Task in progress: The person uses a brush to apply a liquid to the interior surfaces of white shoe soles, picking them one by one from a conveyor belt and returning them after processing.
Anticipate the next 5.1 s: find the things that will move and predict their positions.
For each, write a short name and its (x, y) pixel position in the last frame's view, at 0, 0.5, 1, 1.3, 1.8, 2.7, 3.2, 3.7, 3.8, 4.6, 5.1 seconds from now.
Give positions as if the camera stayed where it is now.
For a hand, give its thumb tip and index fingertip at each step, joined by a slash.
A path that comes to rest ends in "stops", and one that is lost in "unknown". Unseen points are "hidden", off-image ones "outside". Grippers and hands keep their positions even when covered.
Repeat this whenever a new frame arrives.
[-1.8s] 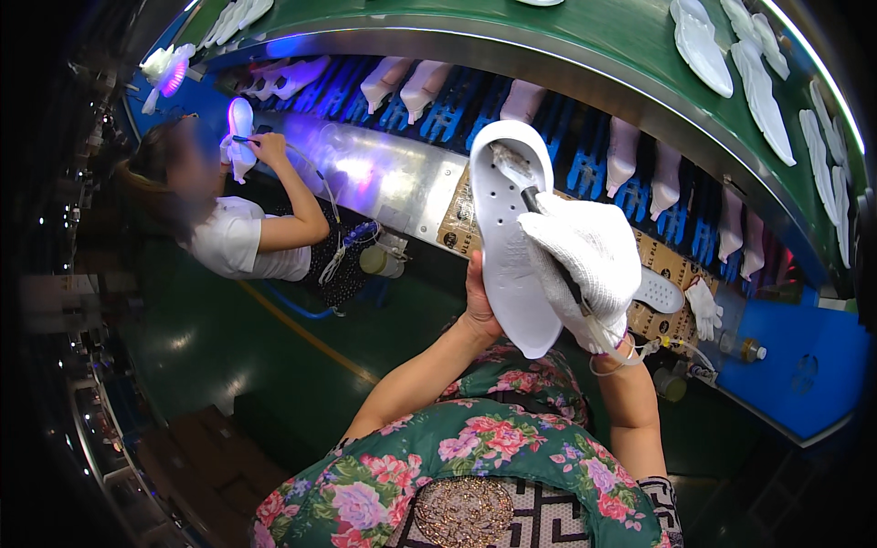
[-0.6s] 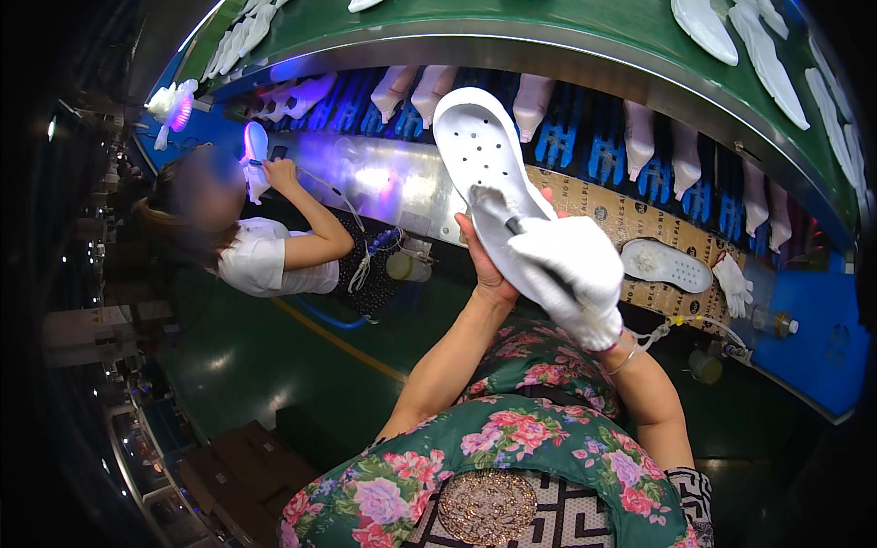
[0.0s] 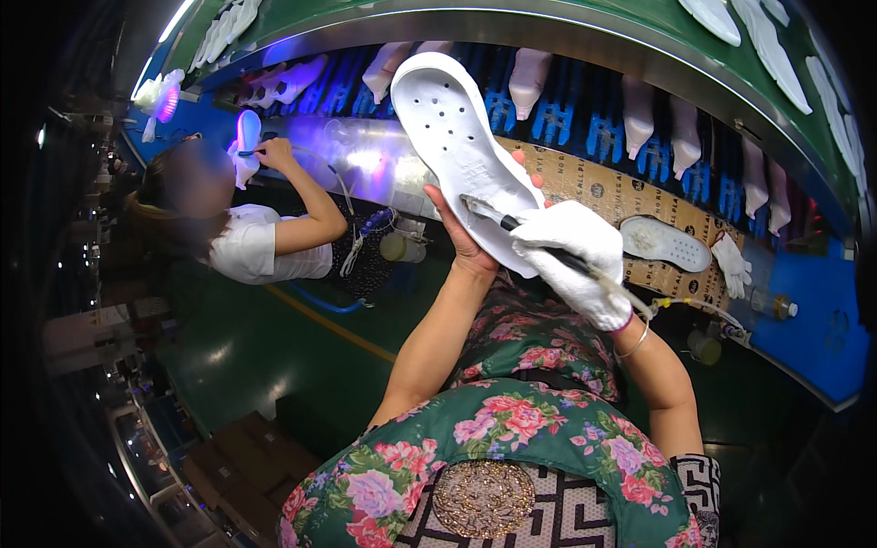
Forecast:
white shoe sole: (466, 162) (471, 163) (498, 159) (513, 167) (551, 187) (498, 202) (473, 199) (484, 157) (478, 154) (278, 120) outside
black-handled brush with feed tube: (518, 226) (498, 277) (506, 263) (511, 265) (504, 271) (543, 201) (488, 271) (479, 270) (467, 270) (536, 208) (514, 214)
left hand: (412, 188)/(515, 154) (413, 178)/(505, 154) (424, 159)/(521, 148) (436, 151)/(533, 154) (484, 158)/(555, 165) (447, 188)/(518, 188) (423, 194)/(494, 182) (410, 155)/(494, 133) (409, 154)/(491, 131) (247, 153)/(319, 79) (322, 12)/(294, 18)
right hand: (525, 260)/(519, 243) (512, 297)/(505, 285) (513, 284)/(508, 273) (518, 284)/(515, 270) (511, 300)/(503, 286) (551, 211)/(546, 197) (500, 290)/(492, 277) (495, 283)/(486, 273) (486, 288)/(473, 282) (549, 216)/(547, 200) (521, 219)/(519, 206)

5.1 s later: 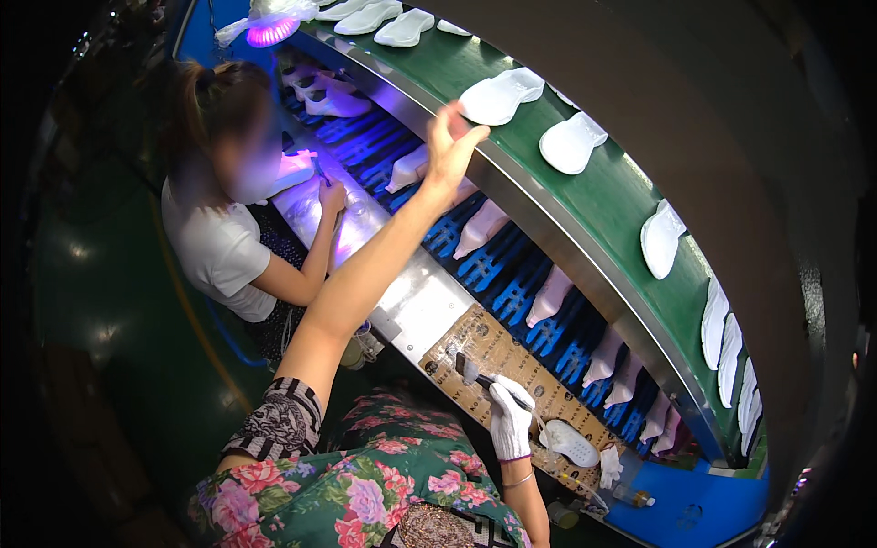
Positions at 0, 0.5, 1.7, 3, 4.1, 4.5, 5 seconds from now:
white shoe sole: hidden hidden (413, 300) (511, 409) (477, 399) (460, 375) (439, 340)
black-handled brush with feed tube: (489, 384) (495, 384) (556, 395) (562, 413) (535, 400) (491, 416) (461, 434)
left hand: (487, 133)/(454, 101) (510, 98)/(486, 50) (321, 260)/(330, 238) (467, 375)/(545, 394) (437, 373)/(502, 398) (427, 355)/(479, 355) (391, 332)/(477, 365)
right hand: (493, 390)/(496, 379) (500, 390)/(504, 382) (568, 404)/(568, 391) (558, 430)/(569, 420) (527, 422)/(537, 412) (488, 439)/(495, 428) (462, 449)/(468, 442)

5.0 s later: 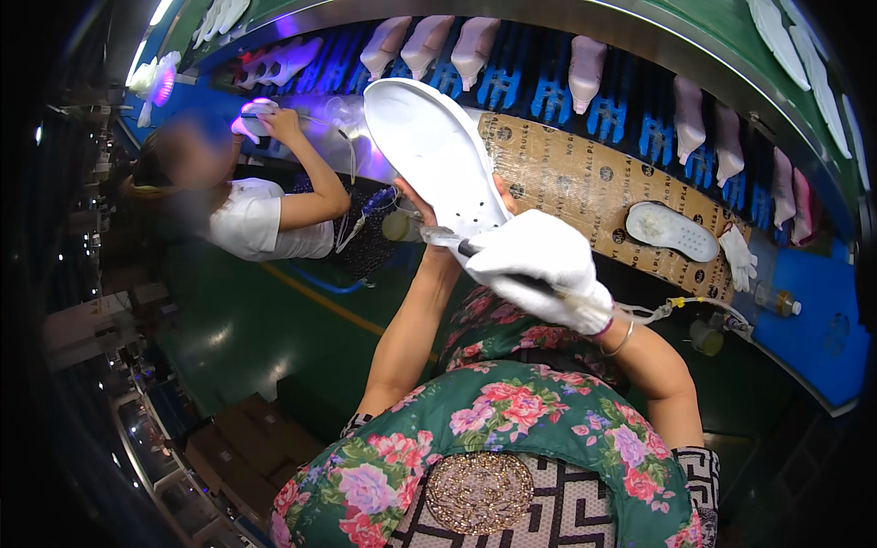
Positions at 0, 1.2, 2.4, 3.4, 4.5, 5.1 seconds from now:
white shoe sole: (438, 164) (451, 148) (516, 202) (501, 196) (524, 198) (514, 174)
black-handled brush with feed tube: (476, 252) (488, 237) (473, 254) (527, 219) (524, 155) (491, 181)
left hand: (389, 184)/(497, 170) (380, 146)/(487, 140) (526, 169)/(519, 185) (474, 197)/(504, 192) (473, 206)/(540, 182) (468, 193)/(533, 172)
right hand: (495, 273)/(480, 258) (497, 267)/(487, 252) (481, 276)/(473, 263) (510, 226)/(503, 213) (533, 205)/(519, 181) (506, 219)/(495, 197)

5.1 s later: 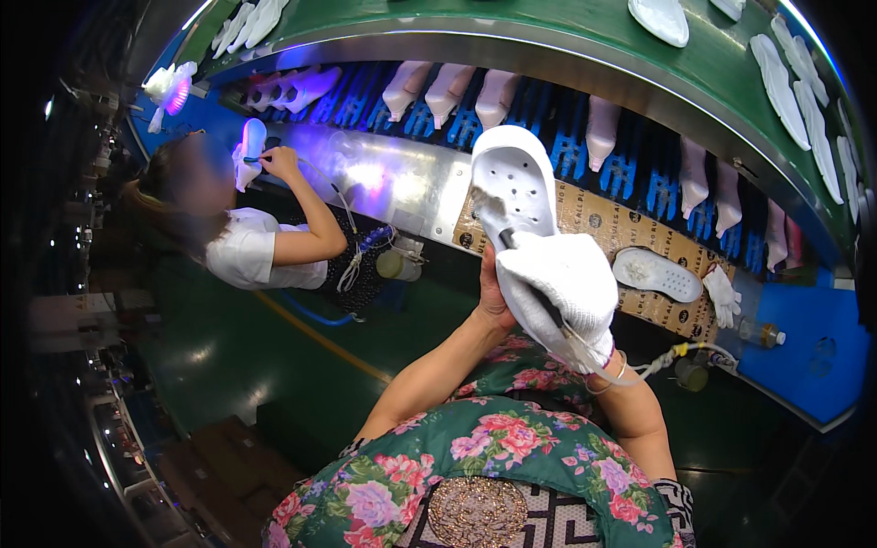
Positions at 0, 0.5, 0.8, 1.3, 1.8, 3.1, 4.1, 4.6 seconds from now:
white shoe sole: (521, 226) (488, 212) (469, 201) (456, 208) (462, 204) (529, 207) (488, 209) (480, 229)
black-handled brush with feed tube: (511, 240) (509, 250) (488, 274) (503, 273) (488, 315) (475, 332) (505, 267) (500, 283)
left hand: (477, 244)/(537, 224) (429, 229)/(511, 191) (420, 225)/(510, 193) (401, 225)/(497, 195) (408, 216)/(491, 183) (446, 180)/(537, 189) (439, 199)/(503, 201) (437, 218)/(493, 211)
right hand: (522, 276)/(517, 257) (518, 281)/(515, 256) (502, 297)/(497, 281) (506, 307)/(498, 291) (498, 336)/(488, 326) (492, 350)/(481, 339) (517, 279)/(514, 266) (513, 292)/(508, 283)

